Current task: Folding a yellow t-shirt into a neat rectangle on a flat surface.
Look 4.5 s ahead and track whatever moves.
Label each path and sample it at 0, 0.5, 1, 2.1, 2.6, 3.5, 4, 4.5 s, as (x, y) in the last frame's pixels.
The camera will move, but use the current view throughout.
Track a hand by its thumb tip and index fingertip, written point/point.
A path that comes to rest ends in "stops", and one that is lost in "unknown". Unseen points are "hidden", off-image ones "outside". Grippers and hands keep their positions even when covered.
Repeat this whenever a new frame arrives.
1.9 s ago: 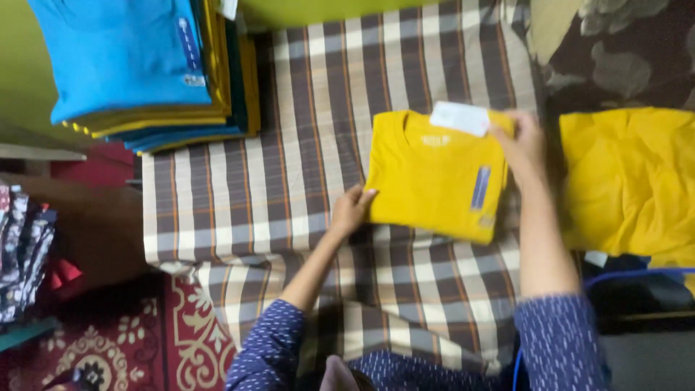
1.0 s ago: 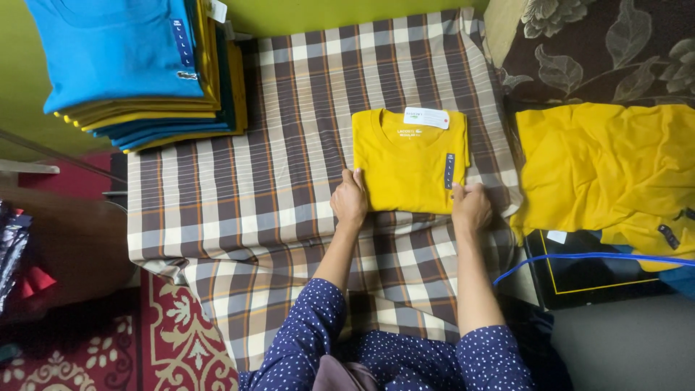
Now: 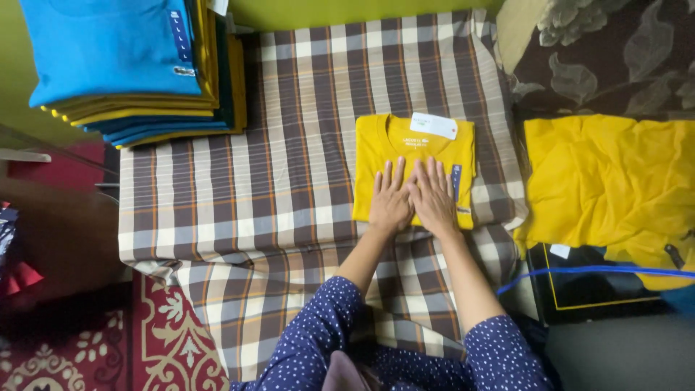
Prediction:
left hand: (413, 190)/(413, 167) (406, 154)/(403, 132) (413, 125)/(385, 105) (364, 193)/(352, 196) (351, 215)/(346, 220) (404, 151)/(396, 130) (411, 138)/(386, 117) (373, 130)/(360, 132)
right hand: (411, 182)/(417, 158) (408, 157)/(411, 135) (426, 139)/(436, 121) (367, 178)/(368, 154) (347, 149)/(348, 126) (410, 164)/(417, 142) (427, 157)/(441, 138) (460, 151)/(482, 139)

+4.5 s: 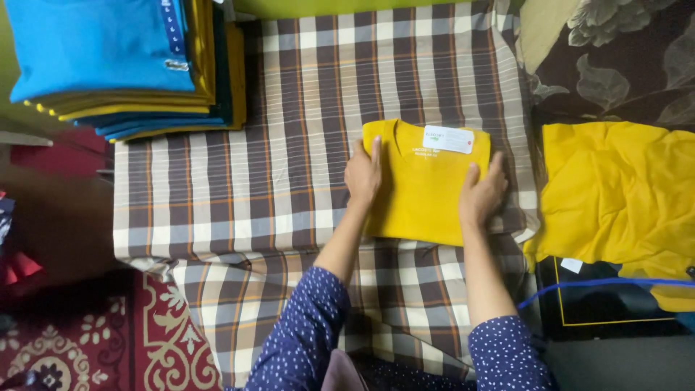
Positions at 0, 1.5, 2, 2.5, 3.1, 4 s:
folded yellow t-shirt with white tag: (424, 182) (398, 169) (398, 167) (397, 167) (400, 170) (393, 171)
left hand: (378, 139)/(364, 139) (392, 149)/(361, 129) (391, 132)/(363, 112) (382, 142)/(363, 120) (371, 196)/(351, 168) (362, 190)/(351, 171)
right hand: (468, 163)/(493, 152) (402, 149)/(410, 140) (426, 142)/(441, 120) (414, 158)/(428, 141) (411, 169)/(424, 149) (349, 201)/(335, 181)

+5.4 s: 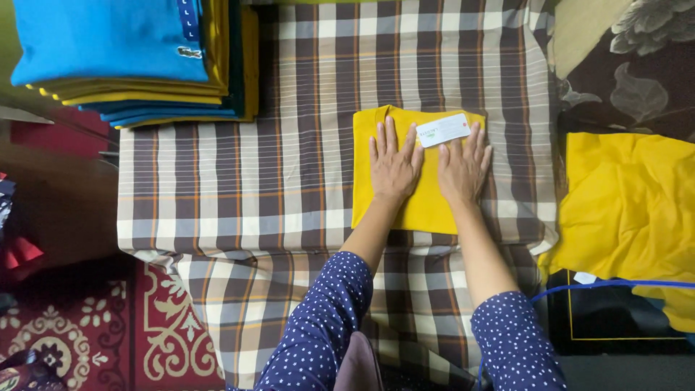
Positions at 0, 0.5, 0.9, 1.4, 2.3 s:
left hand: (422, 147)/(414, 125) (414, 145)/(401, 121) (400, 195)/(386, 165) (361, 215)/(349, 194) (420, 176)/(397, 148)
right hand: (440, 148)/(453, 132) (451, 151)/(465, 136) (423, 186)/(437, 172) (358, 167)/(361, 139) (429, 173)/(446, 147)

